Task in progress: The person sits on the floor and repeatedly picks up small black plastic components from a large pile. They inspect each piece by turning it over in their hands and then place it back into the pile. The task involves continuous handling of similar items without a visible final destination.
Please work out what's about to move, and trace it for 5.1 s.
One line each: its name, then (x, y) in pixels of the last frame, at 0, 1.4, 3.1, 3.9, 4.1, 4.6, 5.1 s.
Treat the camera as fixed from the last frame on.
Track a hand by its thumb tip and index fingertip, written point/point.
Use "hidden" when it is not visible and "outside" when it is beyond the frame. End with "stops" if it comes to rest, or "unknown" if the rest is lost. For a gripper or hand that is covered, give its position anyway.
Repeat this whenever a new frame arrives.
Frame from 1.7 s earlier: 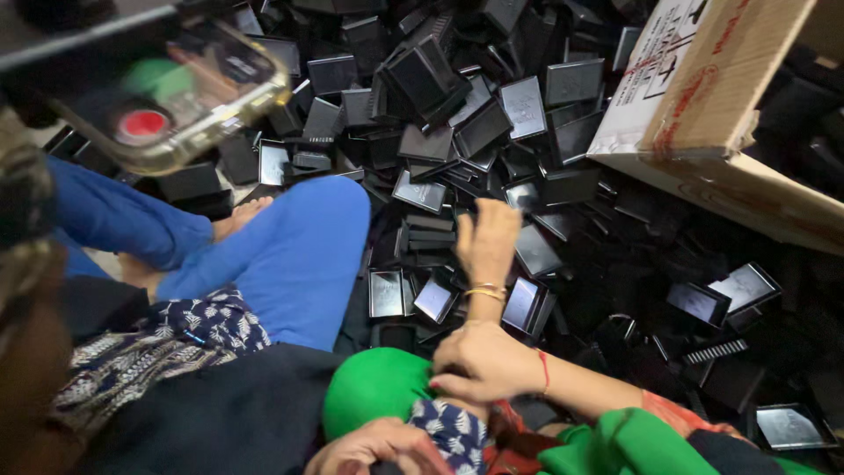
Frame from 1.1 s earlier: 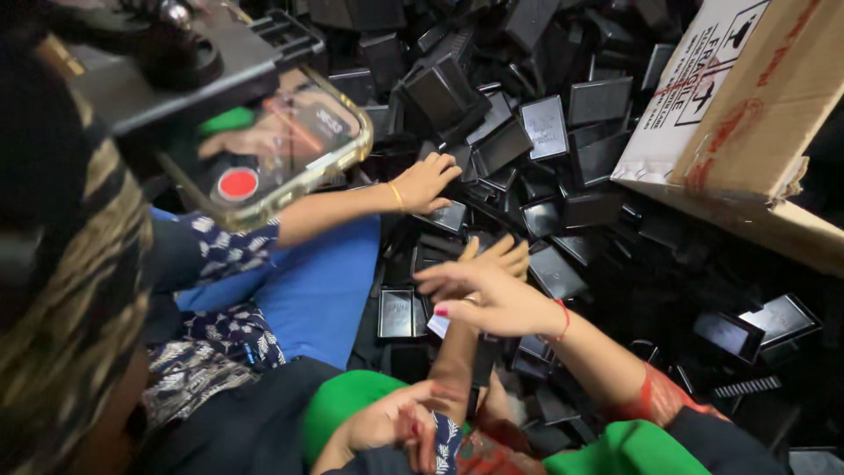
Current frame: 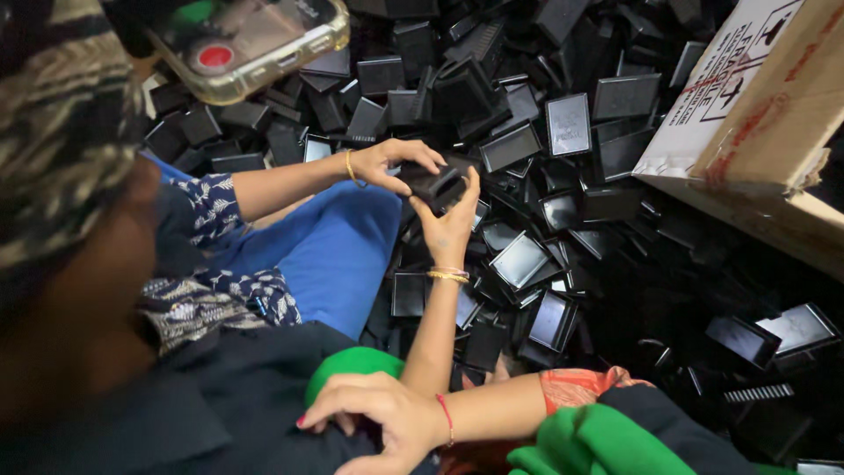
black plastic case half: hidden hidden hidden (652, 364) (722, 375) outside outside
black ribbed plastic case half: hidden hidden hidden hidden hidden (822, 357) outside
left hand: (440, 332)/(455, 308) (750, 283)/(805, 264) unknown
right hand: (351, 474)/(318, 426) (409, 451)/(374, 434) (676, 334)/(677, 323) (642, 369)/(650, 356) (724, 408)/(728, 379) outside outside

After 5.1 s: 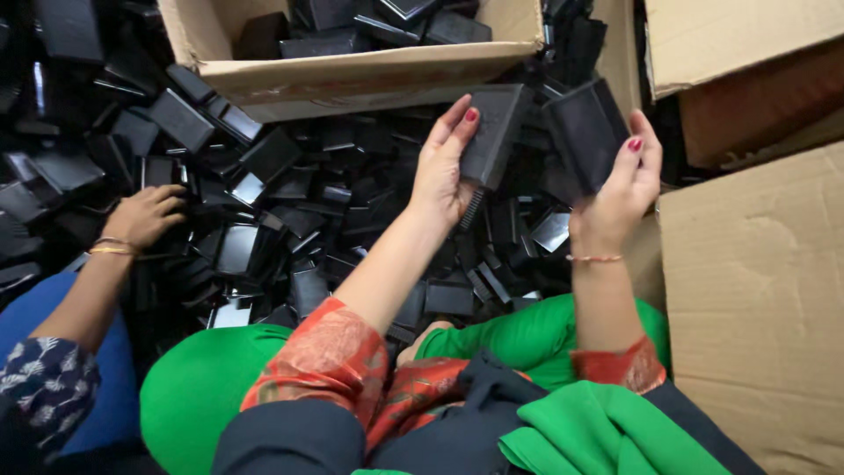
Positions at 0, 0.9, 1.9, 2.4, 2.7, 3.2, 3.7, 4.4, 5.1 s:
black plastic case half: (587, 136) (536, 100) (512, 146) (496, 199) hidden hidden hidden hidden hidden
black ribbed plastic case half: (491, 135) (503, 107) (493, 132) (482, 185) hidden hidden hidden hidden hidden
black plastic case half: hidden hidden hidden hidden hidden hidden hidden (464, 158) (433, 166)
left hand: (481, 120)/(482, 100) (532, 182)/(466, 48) (530, 202)/(491, 98) (494, 170)/(450, 148) unknown
right hand: (628, 135)/(625, 109) (557, 187)/(576, 109) (529, 207)/(534, 148) (485, 219)/(495, 176) (531, 168)/(581, 122) (480, 198)/(492, 166) (453, 231)/(456, 188) (481, 183)/(494, 160) (497, 170)/(502, 144)

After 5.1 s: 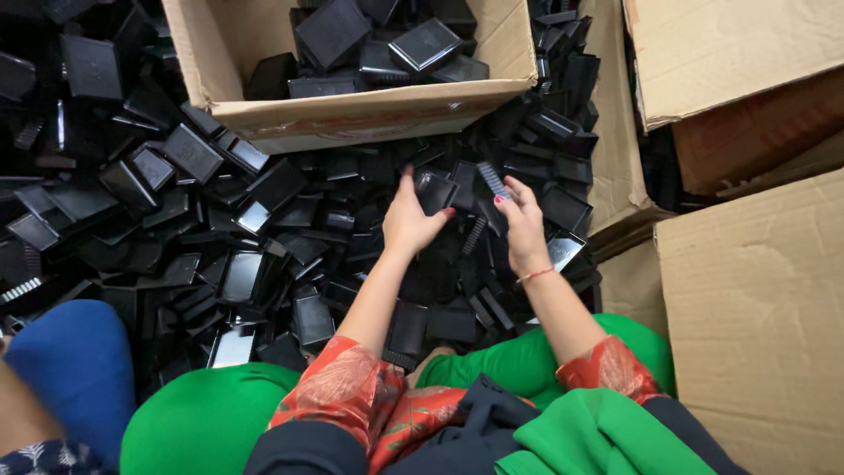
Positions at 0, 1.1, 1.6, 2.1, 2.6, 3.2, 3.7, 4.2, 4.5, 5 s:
black plastic case half: (434, 193) (461, 189) (454, 215) hidden hidden hidden hidden hidden hidden hidden
black ribbed plastic case half: (493, 195) (488, 183) (459, 201) hidden hidden hidden hidden hidden hidden hidden
black plastic case half: hidden (428, 280) (428, 280) (428, 280) (428, 280) (455, 214) (541, 185) (547, 196) (542, 200) (527, 166)
black ribbed plastic case half: hidden hidden hidden hidden hidden hidden hidden hidden (491, 232) (498, 174)
left hand: (454, 210)/(407, 167) (485, 211)/(465, 169) (470, 202)/(431, 195) (354, 108)/(330, 105) (406, 282)/(404, 254) (399, 215)/(387, 228) (392, 254)/(375, 250) (478, 256)/(460, 219) (490, 227)/(479, 208) (516, 188)/(502, 161)
right hand: (497, 197)/(502, 172) (494, 218)/(499, 171) (465, 235)/(462, 198) (510, 191)/(519, 172) (426, 300)/(432, 258) (467, 233)/(465, 220) (570, 206)/(528, 182) (566, 205)/(542, 205) (557, 207)/(549, 203) (526, 198)/(531, 163)

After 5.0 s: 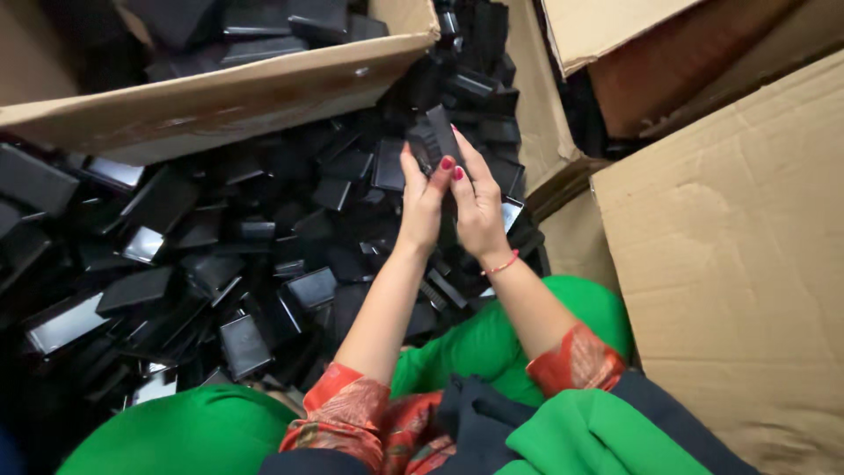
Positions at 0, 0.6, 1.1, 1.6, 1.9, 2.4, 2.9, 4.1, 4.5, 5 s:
black plastic case half: (443, 136) (425, 160) (427, 152) (425, 167) (391, 173) (401, 196) hidden hidden hidden hidden
black ribbed plastic case half: (422, 148) (405, 155) (410, 154) (406, 158) (388, 168) (400, 182) hidden hidden hidden hidden
black ribbed plastic case half: hidden hidden hidden hidden hidden hidden hidden (464, 172) (486, 161) (419, 177)
black plastic case half: hidden hidden hidden hidden hidden hidden hidden (393, 233) (385, 198) (401, 162)
left hand: (443, 160)/(424, 132) (439, 184)/(403, 124) (450, 188)/(404, 119) (445, 187)/(394, 127) (429, 193)/(377, 130) (418, 198)/(340, 155) (379, 172)/(365, 138) (366, 242)/(357, 226) (380, 213)/(386, 201) (390, 163)/(403, 147)
right hand: (454, 170)/(453, 131) (443, 197)/(452, 135) (453, 189)/(446, 141) (478, 181)/(461, 137) (440, 206)/(418, 157) (429, 210)/(433, 172) (469, 158)/(471, 135) (497, 147)/(469, 138) (504, 145)/(469, 142) (409, 205)/(427, 143)

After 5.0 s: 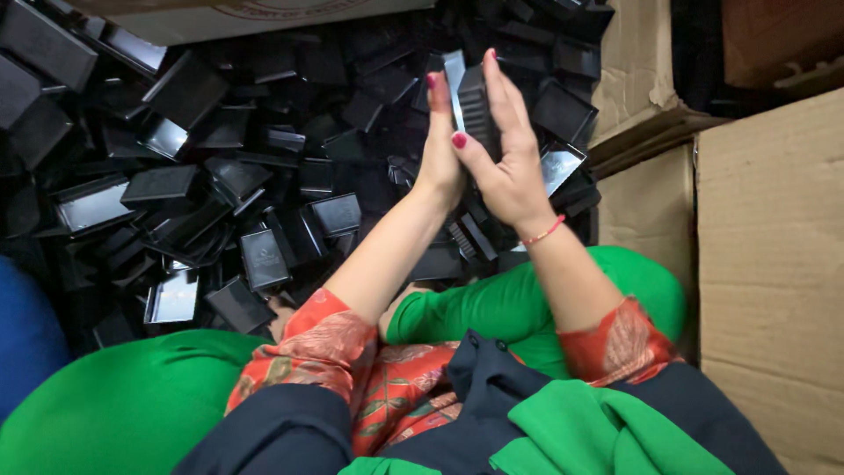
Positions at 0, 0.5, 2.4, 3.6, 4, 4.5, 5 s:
black ribbed plastic case half: (477, 103) (501, 80) hidden hidden hidden hidden hidden
black plastic case half: (454, 84) (480, 89) hidden hidden hidden hidden hidden
black plastic case half: hidden hidden hidden (596, 97) (567, 96) (498, 99) (525, 85)
glossy black plastic case half: (445, 78) (445, 78) (445, 78) (445, 78) (432, 104) (469, 105) (510, 86)
left hand: (443, 83)/(459, 65) (499, 126)/(480, 46) unknown
right hand: (459, 137)/(496, 60) (511, 107)/(517, 46) (581, 76)/(592, 52) (601, 93)/(629, 46) (594, 88)/(575, 73) (509, 103)/(496, 54) (532, 108)/(536, 30)

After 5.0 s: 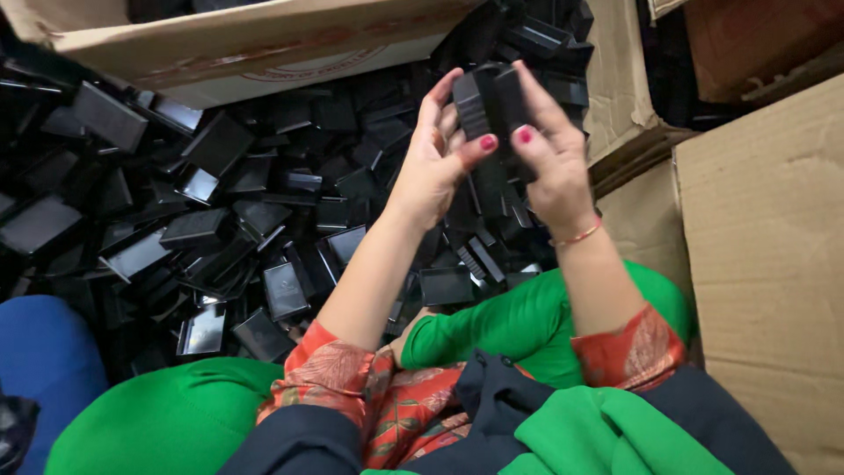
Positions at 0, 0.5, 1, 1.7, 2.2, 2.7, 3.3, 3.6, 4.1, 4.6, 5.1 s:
black plastic case half: (509, 116) (493, 139) (450, 135) hidden hidden hidden hidden hidden hidden hidden hidden
glossy black plastic case half: (473, 116) (472, 125) (448, 122) hidden hidden hidden hidden hidden hidden hidden hidden
black ribbed plastic case half: hidden hidden hidden hidden (517, 119) (527, 135) (527, 135) (532, 132) (523, 139) (535, 122) (483, 109)
black plastic case half: hidden hidden hidden hidden hidden hidden hidden hidden (416, 193) (416, 193) (473, 130)
left hand: (487, 142)/(457, 71) (494, 164)/(456, 80) (457, 151)/(407, 80) (432, 167)/(417, 139) (503, 158)/(497, 140) (407, 168)/(382, 143) (377, 168)/(363, 143) (418, 213)/(430, 175) (363, 195)/(339, 164) (450, 208)/(437, 175) (464, 126)/(461, 93)
right hand: (517, 135)/(514, 69) (510, 159)/(500, 97) (472, 174)/(482, 122) (550, 110)/(567, 80) (508, 138)/(548, 86) (563, 114)/(513, 109) (548, 103)/(524, 109) (554, 102)/(530, 105) (541, 110)/(526, 108) (556, 102)/(532, 107) (484, 138)/(496, 83)

